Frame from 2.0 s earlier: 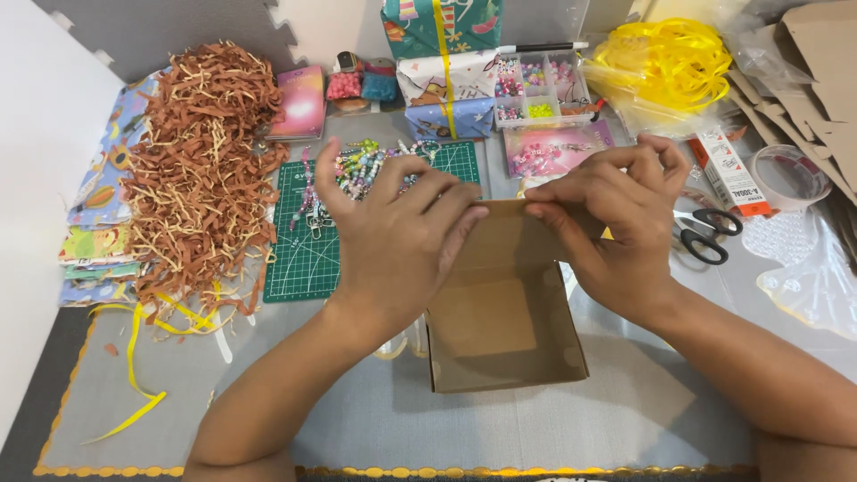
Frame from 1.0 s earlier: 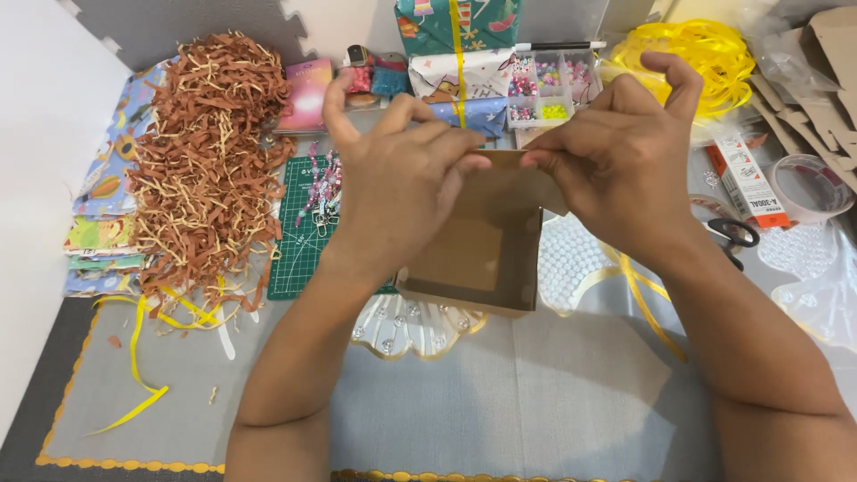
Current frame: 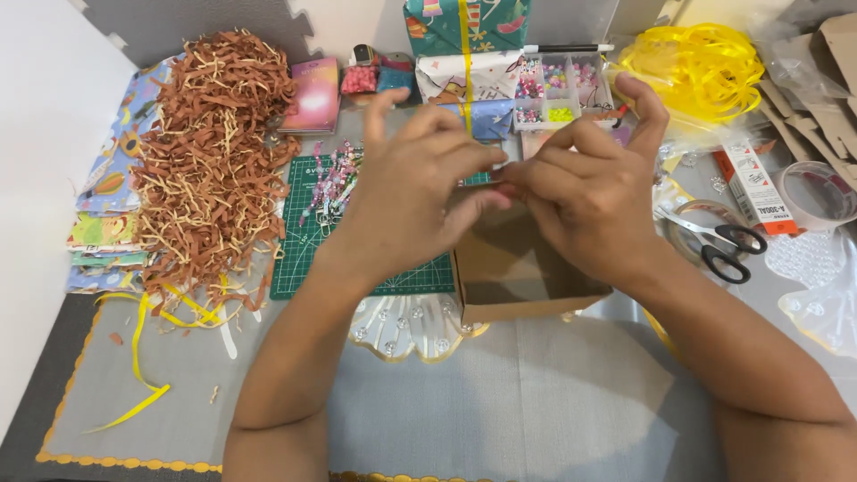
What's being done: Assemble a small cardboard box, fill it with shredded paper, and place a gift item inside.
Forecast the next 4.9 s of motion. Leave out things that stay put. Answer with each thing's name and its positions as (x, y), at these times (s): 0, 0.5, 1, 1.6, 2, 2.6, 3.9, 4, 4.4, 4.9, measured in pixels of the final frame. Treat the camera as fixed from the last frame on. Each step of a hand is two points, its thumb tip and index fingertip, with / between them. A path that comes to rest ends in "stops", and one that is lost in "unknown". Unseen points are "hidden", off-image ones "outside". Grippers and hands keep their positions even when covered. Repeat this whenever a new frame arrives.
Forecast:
small brown cardboard box: (520, 261) (494, 241) (485, 233) (495, 226) (529, 273) (478, 236) (508, 244) (514, 244) (497, 217) (514, 222)
left hand: (509, 197)/(503, 163) (451, 154)/(444, 166) (450, 152)/(466, 164) (429, 160)/(432, 164) (482, 191)/(480, 205) (407, 166)/(418, 161) (465, 206)/(461, 172) (473, 199)/(468, 167) (462, 184)/(470, 88) (461, 309)/(481, 179)
right hand: (513, 160)/(508, 175) (535, 146)/(530, 145) (571, 149)/(558, 145) (584, 159)/(585, 128) (515, 174)/(521, 190) (562, 160)/(574, 159) (535, 130)/(560, 127) (530, 136)/(568, 129) (472, 209)/(502, 185) (468, 245)/(469, 237)

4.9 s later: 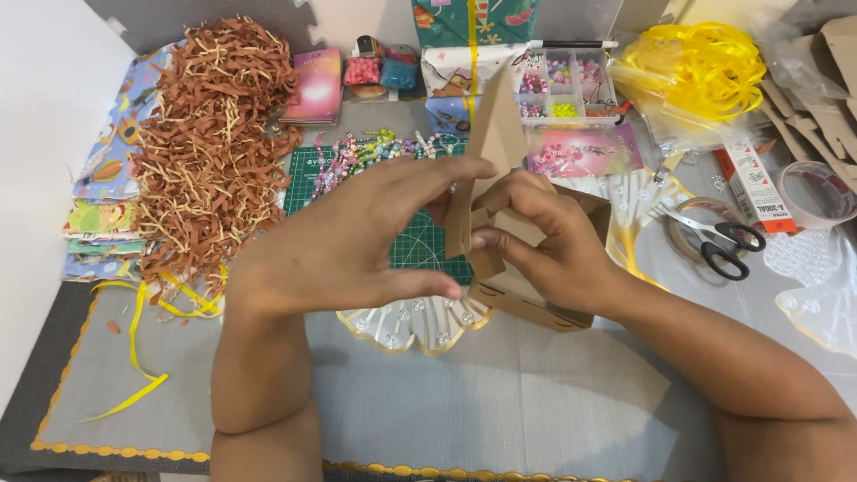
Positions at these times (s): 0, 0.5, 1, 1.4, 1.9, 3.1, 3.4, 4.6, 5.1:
small brown cardboard box: (520, 214) (479, 203) (479, 208) (480, 208) (477, 211) (480, 197) (484, 194) (476, 187) (460, 209)
left hand: (466, 301)/(488, 170) (430, 232)/(413, 227) (449, 236)/(447, 235) (431, 248)/(441, 256) (434, 267)/(405, 283) (461, 232)/(458, 246) (465, 253)/(446, 235) (427, 114)/(453, 83) (525, 161)/(495, 154)
right hand: (472, 237)/(473, 229) (461, 261)/(476, 257) (463, 268)/(475, 267) (465, 282)/(474, 288) (453, 282)/(475, 298) (466, 250)/(486, 237) (474, 248)/(508, 230) (527, 151)/(524, 146) (503, 219)/(520, 186)

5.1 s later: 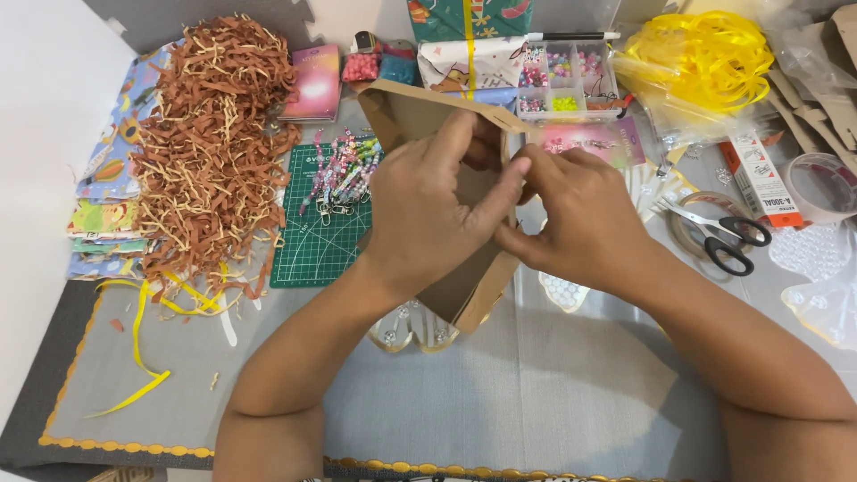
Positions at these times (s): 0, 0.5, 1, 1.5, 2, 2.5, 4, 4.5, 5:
small brown cardboard box: (458, 208) (470, 222) (466, 228) (467, 235) (483, 230) (486, 226) (497, 219) stops
left hand: (522, 158)/(492, 151) (536, 183)/(539, 176) (515, 174)/(521, 171) (524, 187)/(498, 207) (505, 155)/(480, 192) (524, 167)/(502, 175) (520, 161)/(515, 156) (520, 162)/(517, 158) (527, 160)/(521, 159)
right hand: (502, 216)/(519, 184) (547, 155)/(564, 152) (535, 177)/(552, 157) (511, 226)/(554, 176) (553, 193)/(547, 174) (549, 161)/(566, 164) (540, 145)/(550, 146) stops

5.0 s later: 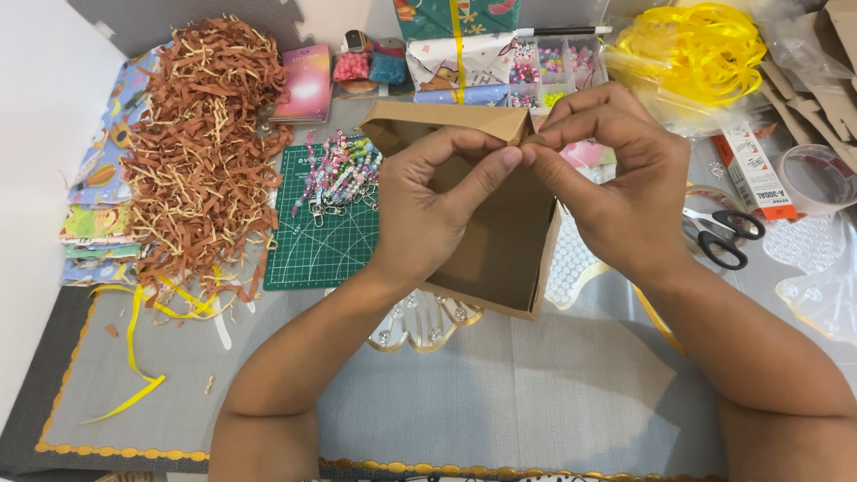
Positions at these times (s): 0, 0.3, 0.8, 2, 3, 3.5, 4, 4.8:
small brown cardboard box: (485, 217) (482, 215) (482, 208) (469, 225) (469, 201) (467, 216) (472, 243) (482, 219)
left hand: (516, 156)/(510, 155) (511, 153)/(505, 159) (486, 138)/(494, 132) (525, 170)/(517, 156) (449, 156)/(376, 16) (405, 145)/(407, 138) (436, 155)/(461, 116) (393, 132)/(410, 108)
right hand: (525, 146)/(540, 147) (525, 148)/(539, 146) (536, 139)/(523, 123) (523, 164)/(536, 127) (550, 148)/(522, 100) (535, 222)/(496, 128) (535, 141)/(499, 125) (521, 130)/(549, 73)

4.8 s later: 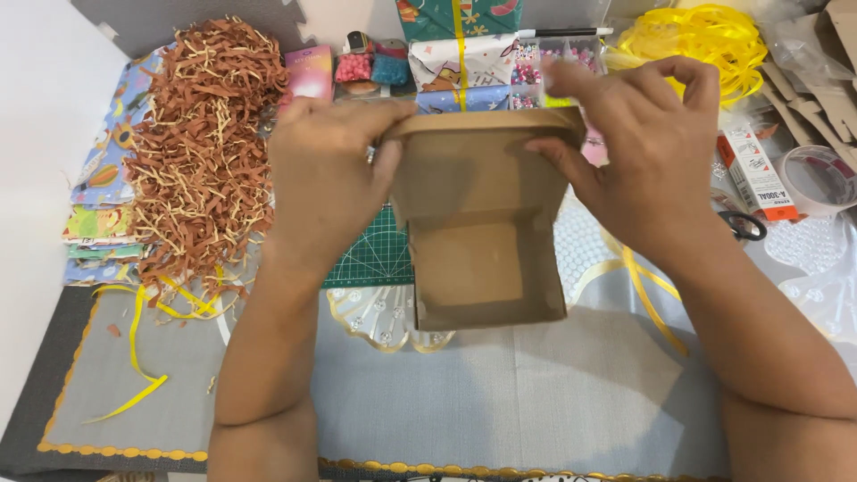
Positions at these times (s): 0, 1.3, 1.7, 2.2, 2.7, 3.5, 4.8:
small brown cardboard box: (485, 221) (473, 211) (466, 193) (484, 235) (423, 281) (363, 378) (363, 378)
left hand: (396, 135)/(413, 110) (394, 178)/(365, 211) (399, 188)/(392, 217) (433, 257)/(419, 267) (412, 207)/(402, 204) (223, 187)/(191, 167) (242, 203)/(219, 183)
right hand: (523, 132)/(552, 75) (519, 180)/(542, 89) (535, 202)/(544, 205) (539, 228)/(563, 257) (554, 186)/(582, 244) (533, 175)/(536, 170) (180, 14)/outside

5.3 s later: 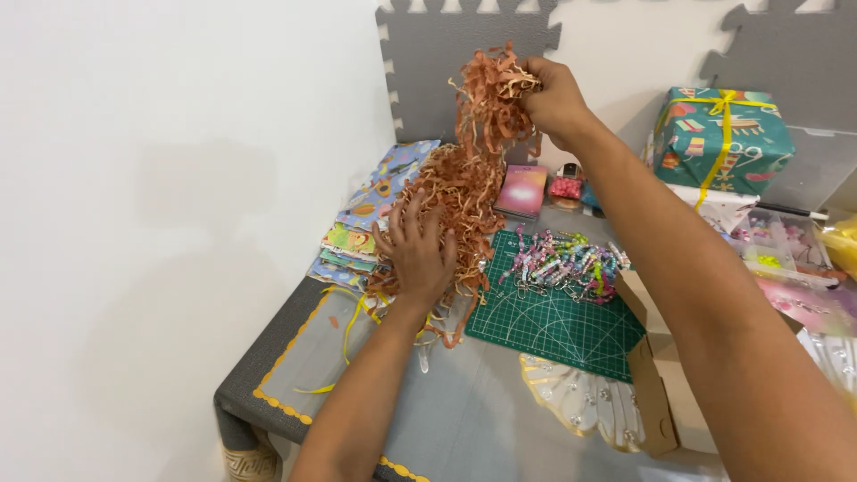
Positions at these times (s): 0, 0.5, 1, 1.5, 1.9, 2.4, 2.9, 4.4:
handful of brown shredded paper: (493, 96) (523, 79) (453, 93) (534, 154) (679, 270) (772, 318) (746, 344) (690, 341)
left hand: (449, 232)/(441, 209) (482, 232)/(440, 191) (497, 159)/(490, 146) (506, 153)/(501, 109) (652, 277)/(658, 250) (663, 289)/(663, 282) (664, 345)/(681, 331) (706, 352)/(694, 325)
right hand: (521, 106)/(504, 81) (537, 77)/(528, 50) (484, 89)/(472, 58) (578, 158)/(561, 126) (714, 286)/(702, 252) (824, 344)/(828, 304) (790, 373)/(829, 371) outside

